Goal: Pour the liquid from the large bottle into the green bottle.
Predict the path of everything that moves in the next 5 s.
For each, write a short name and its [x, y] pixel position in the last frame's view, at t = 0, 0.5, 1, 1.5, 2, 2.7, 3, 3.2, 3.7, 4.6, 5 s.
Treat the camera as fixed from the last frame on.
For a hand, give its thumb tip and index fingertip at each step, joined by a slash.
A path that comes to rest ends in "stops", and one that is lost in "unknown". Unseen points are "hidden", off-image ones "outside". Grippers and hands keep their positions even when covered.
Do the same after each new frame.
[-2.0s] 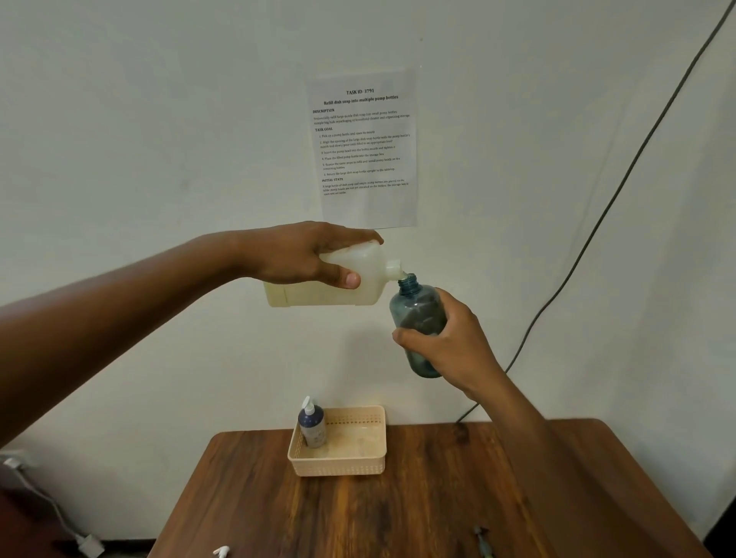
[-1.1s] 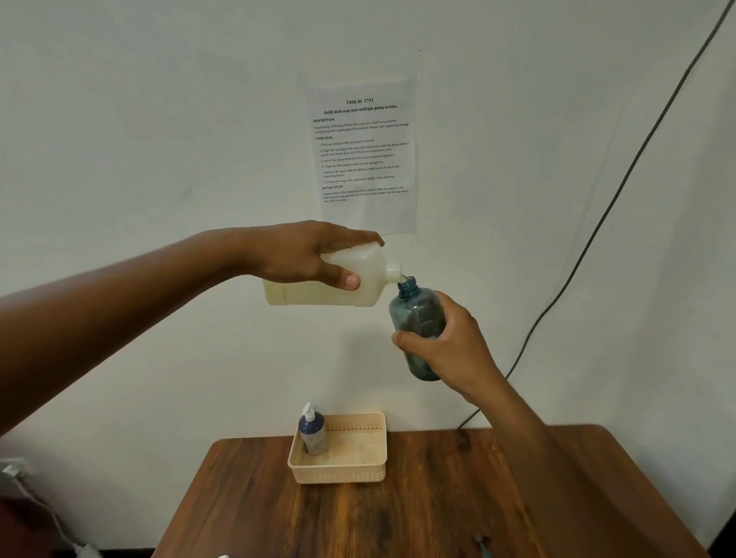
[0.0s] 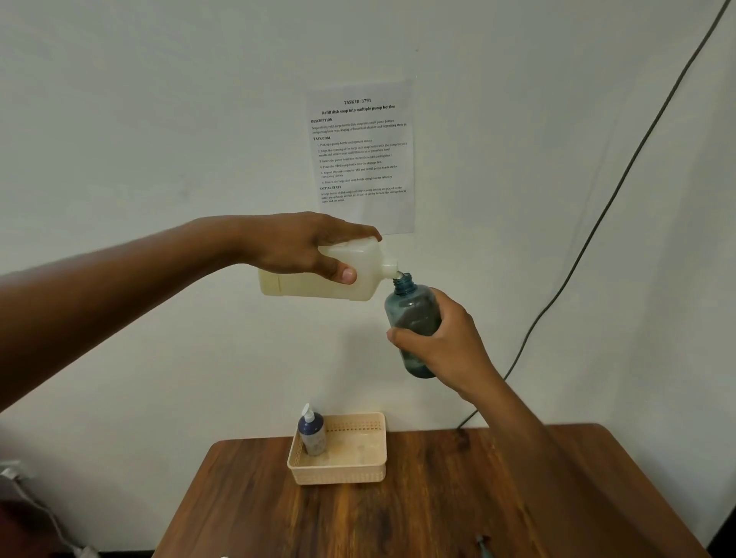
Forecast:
large translucent white bottle: [325, 270] [325, 271] [323, 267] [323, 263] [321, 261] [322, 260] [323, 261] [322, 259] [322, 258] [324, 252] [325, 252]

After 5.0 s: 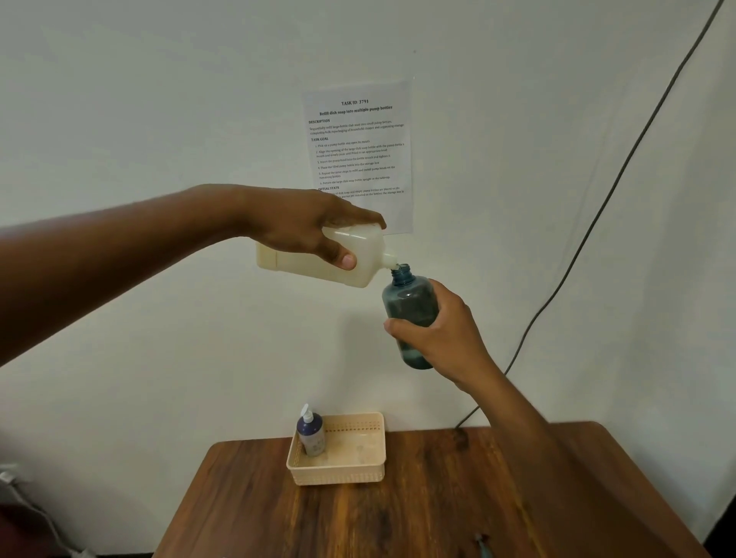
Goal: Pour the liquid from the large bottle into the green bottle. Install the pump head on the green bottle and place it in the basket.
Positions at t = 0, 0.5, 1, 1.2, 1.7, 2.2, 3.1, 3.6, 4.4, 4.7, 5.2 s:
large translucent white bottle: [324, 253] [323, 252] [323, 250] [320, 245] [314, 262] [279, 380] outside outside stops
green bottle: [412, 318] [410, 317] [409, 315] [408, 308] [396, 286] [348, 367] [296, 466] [326, 461] [529, 510] [556, 525] [523, 495]
green pump head with yellow tube: [484, 548] [484, 548] [484, 548] [484, 548] [484, 548] [484, 548] [484, 548] [484, 548] [484, 548] outside [452, 506]
left hand: [358, 262]/[384, 222] [354, 260]/[381, 218] [355, 257]/[383, 219] [354, 249]/[379, 206] [336, 245]/[349, 210] [273, 376]/[270, 340] outside/[224, 551] outside/[231, 526] [450, 530]/[426, 493] [502, 548]/[483, 531] [454, 502]/[457, 487]
right hand: [385, 318]/[407, 279] [383, 319]/[404, 282] [383, 317]/[404, 280] [381, 307]/[402, 272] [368, 284]/[388, 253] [316, 371]/[344, 335] [270, 481]/[297, 438] [300, 475]/[326, 437] [497, 516]/[525, 485] [525, 534]/[550, 501] [494, 506]/[515, 474]

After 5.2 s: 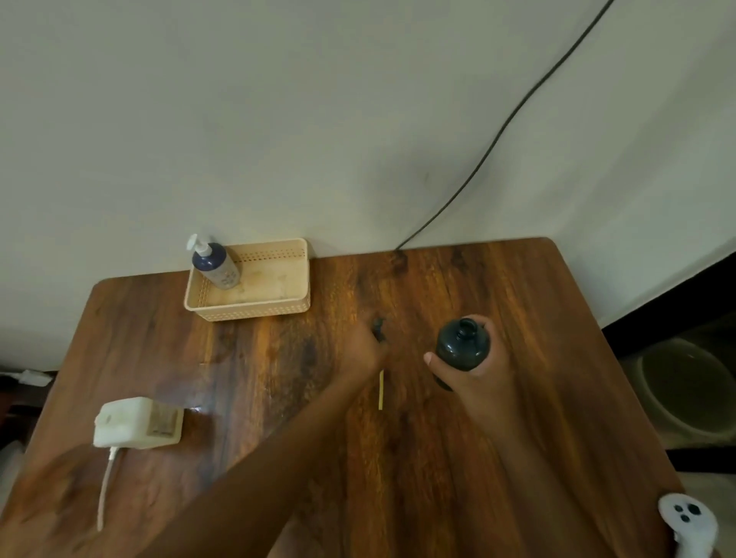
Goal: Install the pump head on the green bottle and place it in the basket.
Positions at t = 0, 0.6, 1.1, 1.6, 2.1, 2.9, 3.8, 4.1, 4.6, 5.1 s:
green bottle: [461, 349] [283, 264] [154, 212] [120, 204] [123, 178] [136, 153] [141, 145] [153, 142] [171, 159] [175, 157]
green pump head with yellow tube: [379, 342] [191, 173] hidden hidden hidden outside outside outside outside outside
left hand: [382, 338]/[387, 322] [201, 176]/[184, 116] unknown
right hand: [423, 361]/[457, 324] [239, 278]/[285, 206] [113, 232]/[146, 154] [90, 221]/[100, 139] [70, 188]/[105, 92] [64, 147]/[112, 44] [56, 134]/[117, 28] [65, 127]/[132, 17] [101, 145]/[140, 59] [100, 145]/[147, 53]

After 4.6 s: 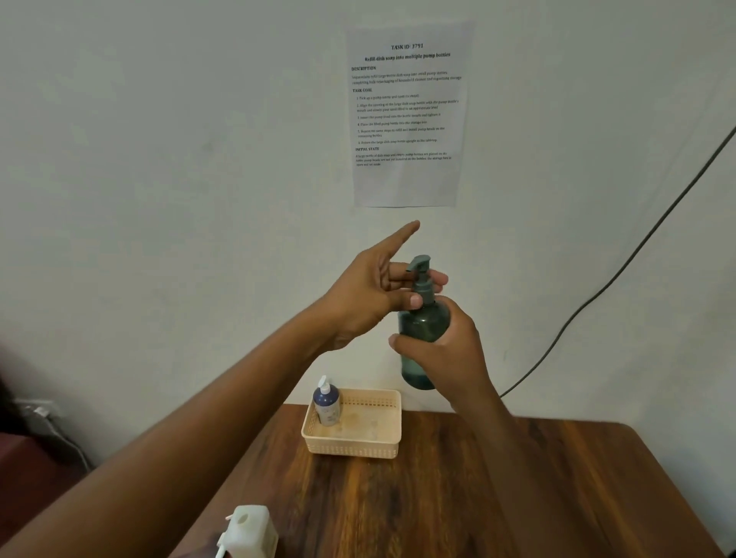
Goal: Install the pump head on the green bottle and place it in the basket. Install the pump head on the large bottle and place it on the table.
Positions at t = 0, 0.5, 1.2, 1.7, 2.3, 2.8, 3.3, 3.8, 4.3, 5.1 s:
green bottle: [423, 342] [426, 341] [411, 345] [375, 359] [354, 378] [353, 401] [354, 409] [350, 403] stops
green pump head with yellow tube: [422, 280] [426, 277] [409, 278] [371, 310] [356, 351] [349, 381] [352, 390] [347, 383] stops
left hand: [422, 299]/[415, 226] [419, 299]/[415, 228] [425, 298]/[405, 244] [333, 326]/[319, 289] [329, 393]/[317, 357] [327, 408]/[314, 375] [321, 419]/[309, 390] [307, 425]/[294, 396] [237, 476]/[221, 442] [229, 530]/[217, 491]
right hand: [390, 333]/[415, 306] [394, 333]/[418, 305] [379, 345]/[400, 296] [355, 359]/[368, 320] [344, 383]/[346, 351] [347, 406]/[340, 381] [350, 414]/[349, 387] [340, 414]/[352, 385] [268, 529]/[285, 441] [238, 553]/[255, 497]

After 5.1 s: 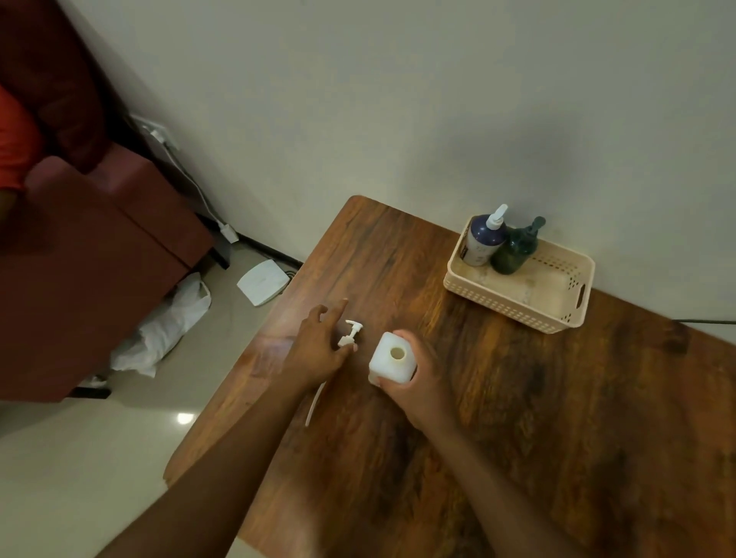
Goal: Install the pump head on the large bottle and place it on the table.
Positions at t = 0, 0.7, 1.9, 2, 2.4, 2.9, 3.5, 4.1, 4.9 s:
large translucent white bottle: [392, 360] [454, 366] [735, 423] outside outside outside outside outside outside
white pump head with tube: [344, 344] [380, 329] hidden hidden outside outside hidden hidden hidden
left hand: [357, 344]/[345, 299] [385, 331]/[393, 317] unknown
right hand: [372, 379]/[396, 331] [433, 386]/[467, 334] [735, 450]/outside outside outside outside outside unknown

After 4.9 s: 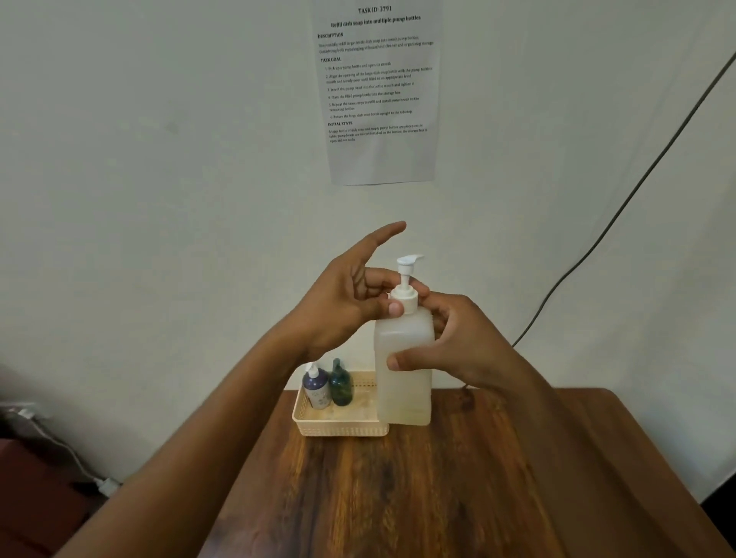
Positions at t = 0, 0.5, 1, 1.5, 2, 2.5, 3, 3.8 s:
large translucent white bottle: [404, 365] [404, 362] [405, 356] [423, 357] [454, 350] [455, 360] [442, 373] [436, 371]
white pump head with tube: [405, 285] [408, 280] [403, 277] [426, 290] [458, 301] [462, 328] [449, 352] [441, 356]
left hand: [404, 305]/[404, 228] [412, 299]/[406, 227] [419, 298]/[395, 241] [406, 307]/[390, 270] [413, 343]/[394, 298] [414, 357]/[396, 323] [409, 370]/[391, 340] [403, 377]/[384, 349]
right hand: [387, 358]/[394, 299] [386, 352]/[398, 298] [384, 351]/[398, 299] [402, 349]/[424, 300] [432, 341]/[455, 308] [436, 351]/[467, 336] [427, 367]/[454, 360] [414, 369]/[449, 362]

